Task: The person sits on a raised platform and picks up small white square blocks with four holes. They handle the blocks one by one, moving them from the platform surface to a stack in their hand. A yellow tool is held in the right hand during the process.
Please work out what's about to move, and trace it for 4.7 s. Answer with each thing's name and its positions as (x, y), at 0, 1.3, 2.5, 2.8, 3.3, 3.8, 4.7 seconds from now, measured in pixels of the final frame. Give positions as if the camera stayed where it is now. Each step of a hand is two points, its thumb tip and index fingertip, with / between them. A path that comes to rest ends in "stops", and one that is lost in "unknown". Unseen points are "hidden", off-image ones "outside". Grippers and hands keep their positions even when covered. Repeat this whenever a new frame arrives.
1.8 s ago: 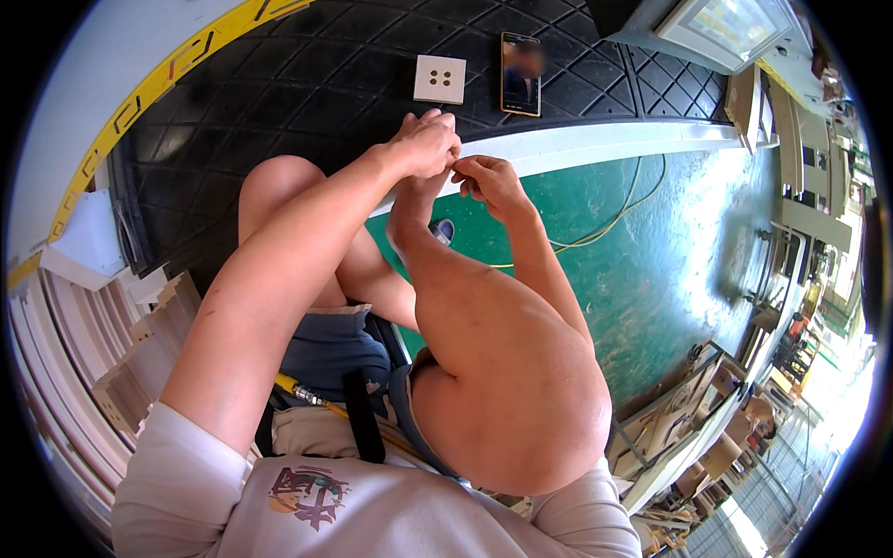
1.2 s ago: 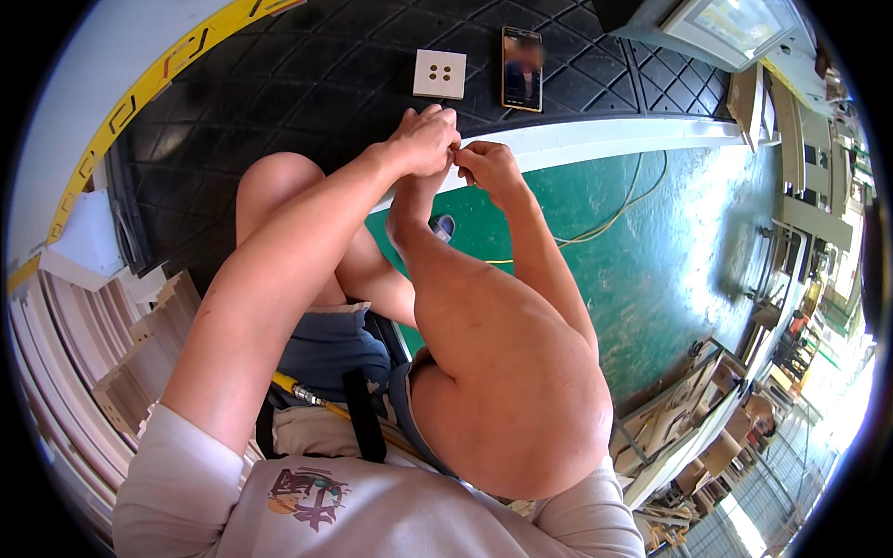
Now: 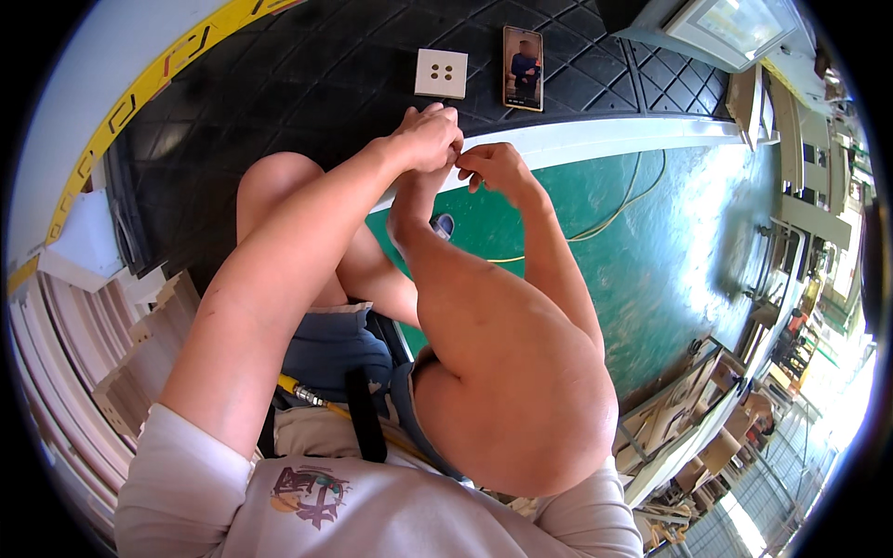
right hand: (463, 161)/(459, 170) (467, 160)/(463, 160) (461, 159)/(463, 167) (460, 157)/(461, 165) (460, 154)/(462, 163) (519, 135)/(519, 144) (532, 117)/(549, 98)

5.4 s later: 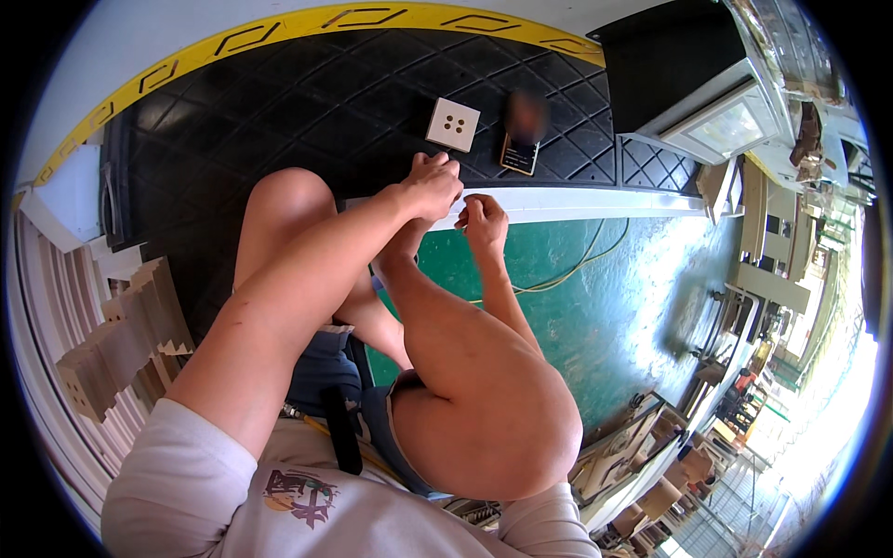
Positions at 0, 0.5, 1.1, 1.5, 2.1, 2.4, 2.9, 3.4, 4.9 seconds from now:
yellow air blow gun: (269, 390) (269, 390) (269, 390) (269, 390) (269, 390) (269, 390) (269, 390) (269, 390) (236, 390)
left hand: (447, 200)/(449, 201) (445, 200)/(447, 203) (445, 199)/(444, 200) (445, 198)/(444, 197) (441, 198)/(444, 195) (441, 198)/(444, 195) (442, 197)/(442, 197) (442, 197)/(442, 196) (385, 208)/(394, 192)
right hand: (473, 198)/(464, 200) (453, 207)/(443, 200) (450, 206)/(441, 199) (452, 202)/(443, 199) (448, 199)/(442, 195) (446, 200)/(441, 195) (449, 201)/(443, 196) (447, 200)/(442, 193) (269, 412)/(263, 386)

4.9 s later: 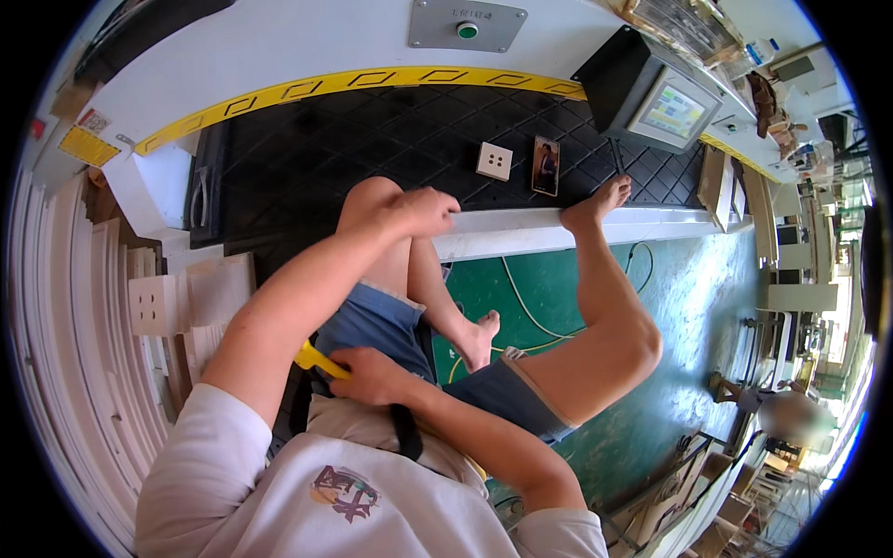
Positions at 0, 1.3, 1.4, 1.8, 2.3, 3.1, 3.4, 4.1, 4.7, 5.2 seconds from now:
yellow air blow gun: (313, 359) (516, 280) (510, 293) (480, 314) (459, 323) (494, 282) (478, 255) (375, 250) (410, 264) (413, 264)
white square block with four holes: (494, 160) (444, 153) (455, 161) (497, 161) (501, 160) (497, 167) stops
white square block with four holes: hidden hidden hidden hidden hidden hidden (325, 119) (307, 168) (312, 174) (313, 150)
left hand: (452, 218)/(457, 209) (430, 190)/(435, 127) (437, 192)/(447, 132) (489, 177)/(486, 144) (490, 139)/(496, 171) (333, 99)/(306, 80) (336, 131)/(318, 114) (316, 191)/(295, 149) (328, 178)/(293, 164) (312, 175)/(313, 154)
right hand: (342, 383)/(337, 363) (501, 324)/(486, 300) (494, 338)/(477, 313) (471, 371)/(452, 343) (452, 376)/(436, 350) (494, 353)/(466, 322) (478, 314)/(449, 293) (386, 298)/(390, 264) (412, 316)/(400, 292) (413, 313)/(399, 297)

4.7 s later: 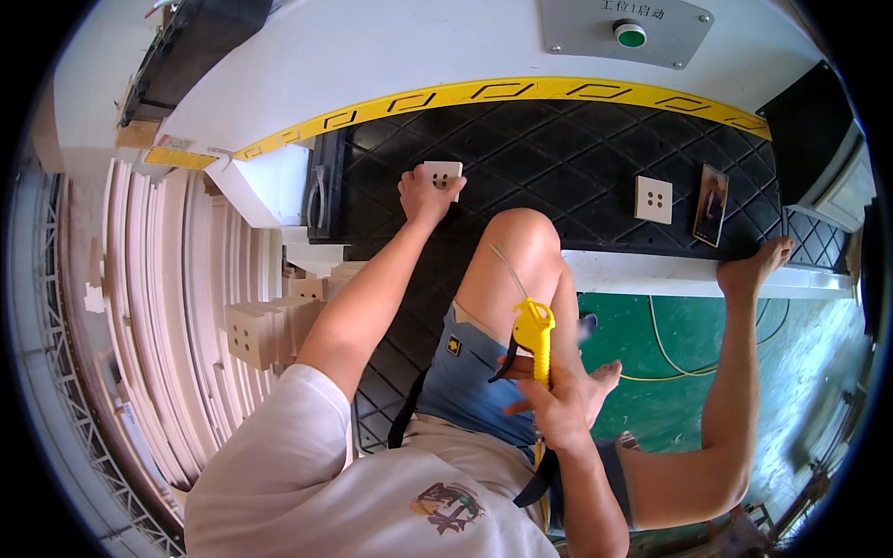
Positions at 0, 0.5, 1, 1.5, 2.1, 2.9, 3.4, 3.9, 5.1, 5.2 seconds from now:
yellow air blow gun: (534, 328) (536, 331) (536, 326) (527, 329) (519, 329) (517, 324) (649, 223) (668, 302) (717, 348) (733, 346)
white square block with four holes: (442, 179) (442, 153) (421, 108) hidden hidden hidden hidden hidden hidden hidden
left hand: (461, 185)/(421, 165) (442, 181)/(442, 157) (444, 132)/(421, 108) (439, 97)/(411, 77) (447, 100)/(426, 76) (440, 103)/(418, 83) (481, 170)/(473, 151) (657, 214)/(651, 208) (690, 191)/(675, 190) (689, 191)/(675, 190)
right hand: (523, 384)/(519, 348) (524, 381)/(516, 357) (531, 374)/(521, 347) (522, 373)/(513, 341) (511, 373)/(504, 345) (511, 368)/(502, 339) (601, 293)/(622, 226) (638, 384)/(657, 313) (735, 405)/(745, 341) (741, 407)/(753, 343)

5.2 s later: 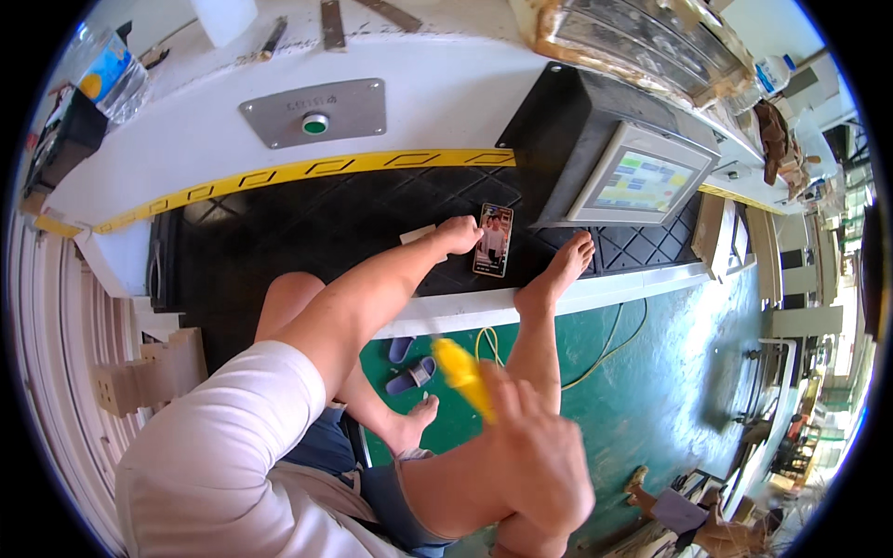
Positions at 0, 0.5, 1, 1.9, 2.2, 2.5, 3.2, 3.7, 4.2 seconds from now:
yellow air blow gun: (459, 368) (445, 356) (400, 367) (372, 381) (366, 379) (365, 382) (368, 385) (424, 378) outside
left hand: (483, 232)/(471, 233) (491, 251)/(478, 233) (486, 246)/(472, 232) (492, 251)/(475, 235) (487, 249)/(471, 233) (488, 249)/(473, 234) (451, 260)/(443, 225) (431, 288)/(423, 235) (387, 288)/(376, 273)
right hand: (494, 421)/(483, 363) (494, 401)/(478, 343) (449, 415)/(437, 363) (415, 421)/(412, 375) (402, 419)/(408, 374) (395, 420)/(407, 377) (411, 421)/(411, 381) (464, 431)/(458, 390) outside/(529, 552)

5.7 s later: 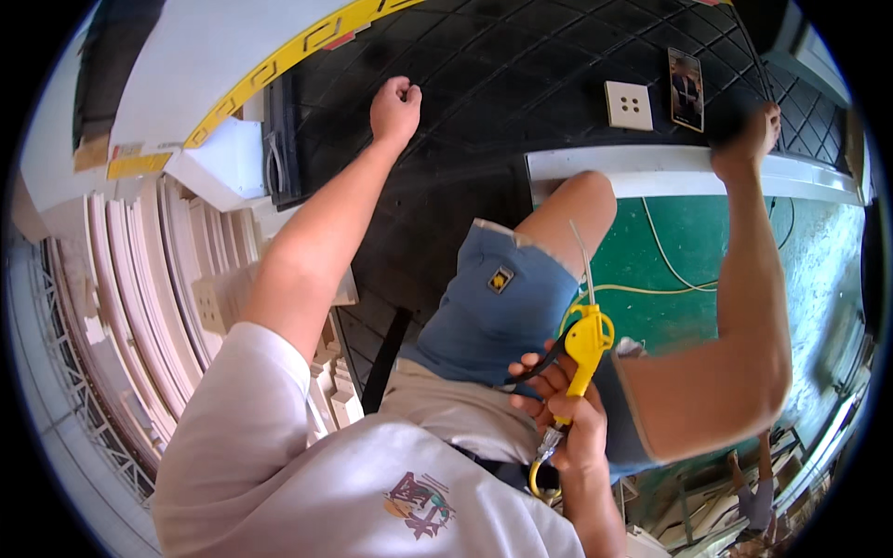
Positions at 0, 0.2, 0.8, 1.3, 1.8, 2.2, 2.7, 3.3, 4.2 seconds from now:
yellow air blow gun: (587, 342) (561, 336) (532, 307) (480, 249) (479, 260) (506, 279) (525, 281) (519, 280) (480, 217)
white square block with four holes: hidden hidden (398, 72) (430, 156) (426, 152) (429, 135) (475, 132) (628, 102) (632, 103)
left hand: (417, 87)/(403, 81) (407, 40)/(375, 19) (411, 90)/(394, 71) (450, 180)/(412, 141) (440, 163)/(418, 140) (390, 135)/(451, 125) (435, 130)/(486, 123) (612, 131)/(627, 71) (240, 303)/(193, 279)
right hand: (556, 400)/(549, 344) (560, 399)/(523, 358) (548, 349)/(511, 321) (481, 273)/(477, 293) (481, 286)/(472, 307) (494, 340)/(483, 299) (514, 334)/(498, 297) (513, 331)/(489, 296) (476, 255)/(470, 241)

